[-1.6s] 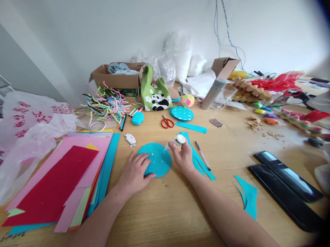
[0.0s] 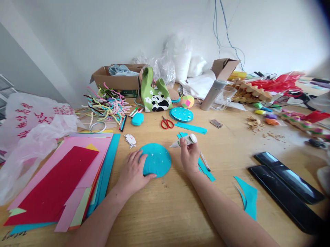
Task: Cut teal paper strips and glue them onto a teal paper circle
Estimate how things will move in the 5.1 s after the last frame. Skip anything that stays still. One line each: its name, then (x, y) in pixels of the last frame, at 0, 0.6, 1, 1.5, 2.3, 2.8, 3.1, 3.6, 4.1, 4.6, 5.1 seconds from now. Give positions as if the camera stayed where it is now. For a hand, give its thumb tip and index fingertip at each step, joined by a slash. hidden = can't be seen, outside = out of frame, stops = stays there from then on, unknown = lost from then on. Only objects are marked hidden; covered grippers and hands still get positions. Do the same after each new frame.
teal paper circle with glue dots: (154, 161) (157, 161) (161, 166) (163, 170) (157, 172) (157, 164) (157, 164) (157, 160) stops
left hand: (153, 175)/(148, 156) (156, 174)/(149, 156) (156, 172)/(151, 157) (146, 180)/(157, 159) (151, 185)/(149, 157) (157, 184)/(151, 158) (154, 180)/(149, 170) (161, 186)/(156, 186) (167, 194)/(166, 181) (168, 195)/(166, 179) (167, 192)/(167, 177)
right hand: (182, 139)/(183, 140) (182, 139)/(181, 142) (189, 136)/(187, 141) (192, 135)/(189, 140) (192, 135)/(189, 140) (191, 135)/(186, 141) (189, 135)/(185, 141) (181, 135)/(180, 141) stops

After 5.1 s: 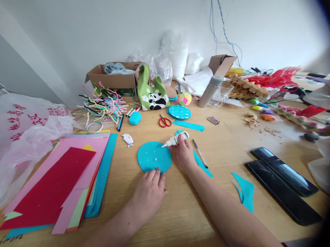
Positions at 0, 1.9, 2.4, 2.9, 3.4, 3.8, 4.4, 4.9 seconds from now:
small white glue bottle: (176, 139) (162, 137) stops
thin wooden stick: hidden hidden hidden (138, 88) (181, 152) (181, 161) (180, 147) (177, 149)
left hand: (165, 190)/(165, 175) (163, 177)/(160, 178) unknown
right hand: (181, 134)/(177, 139) (129, 101)/(132, 99) unknown

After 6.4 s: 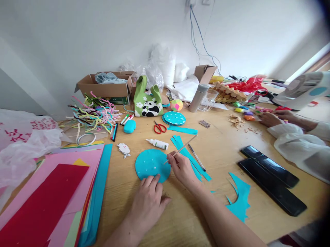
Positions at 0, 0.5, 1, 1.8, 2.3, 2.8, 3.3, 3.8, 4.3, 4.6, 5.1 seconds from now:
thin wooden stick: (180, 149) (177, 151) (175, 152) (174, 157) (177, 152) (175, 152) (171, 159) (180, 150) (174, 147) (175, 147) (178, 148)
right hand: (169, 155)/(169, 163) (166, 158)/(165, 164) (166, 158)/(165, 164) (162, 161)/(161, 168) (167, 158)/(166, 164) (165, 158)/(165, 164) (159, 163)/(158, 172) (165, 155)/(163, 160) (164, 153)/(162, 156) stops

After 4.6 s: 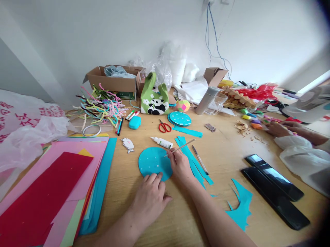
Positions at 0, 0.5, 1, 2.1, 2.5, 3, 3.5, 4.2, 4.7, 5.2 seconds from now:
thin wooden stick: (180, 148) (183, 148) (172, 154) (184, 147) (185, 147) (175, 155) (193, 147) (186, 146) (186, 145) (181, 151)
right hand: (169, 151)/(166, 154) (169, 151)/(166, 155) (161, 159)/(160, 166) (175, 154)/(176, 162) (175, 154)/(176, 162) (163, 161)/(162, 167) (174, 151)/(172, 156) (174, 150)/(174, 155) (174, 149)/(173, 155) (167, 154)/(165, 160)

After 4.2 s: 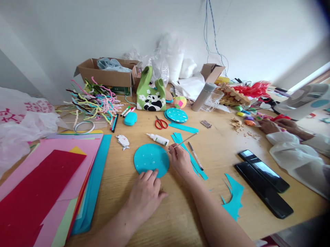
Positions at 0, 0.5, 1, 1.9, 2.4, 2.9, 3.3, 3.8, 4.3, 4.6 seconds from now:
thin wooden stick: (182, 143) (183, 142) (177, 147) (177, 146) (177, 146) (177, 146) (172, 152) (178, 148) (181, 148) (172, 152)
right hand: (170, 147)/(170, 152) (171, 146)/(169, 152) (163, 151)/(161, 157) (164, 149)/(163, 154) (165, 149)/(163, 154) (167, 152)/(167, 160) (159, 158)/(158, 164) (166, 150)/(163, 154) (165, 150)/(162, 156) (159, 153)/(155, 156)

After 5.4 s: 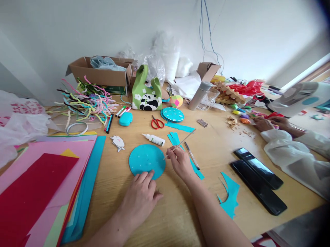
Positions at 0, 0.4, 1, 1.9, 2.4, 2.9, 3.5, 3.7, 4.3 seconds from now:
thin wooden stick: (180, 143) (179, 146) (170, 154) (168, 154) (170, 153) (188, 142) (143, 130) (140, 129) (138, 130)
right hand: (169, 149)/(168, 158) (167, 149)/(166, 156) (154, 158)/(152, 164) (154, 154)/(150, 158) (155, 153)/(150, 157) (182, 139)/(175, 147) (136, 133)/(145, 135) (136, 127)/(144, 128) (192, 168)/(194, 171)

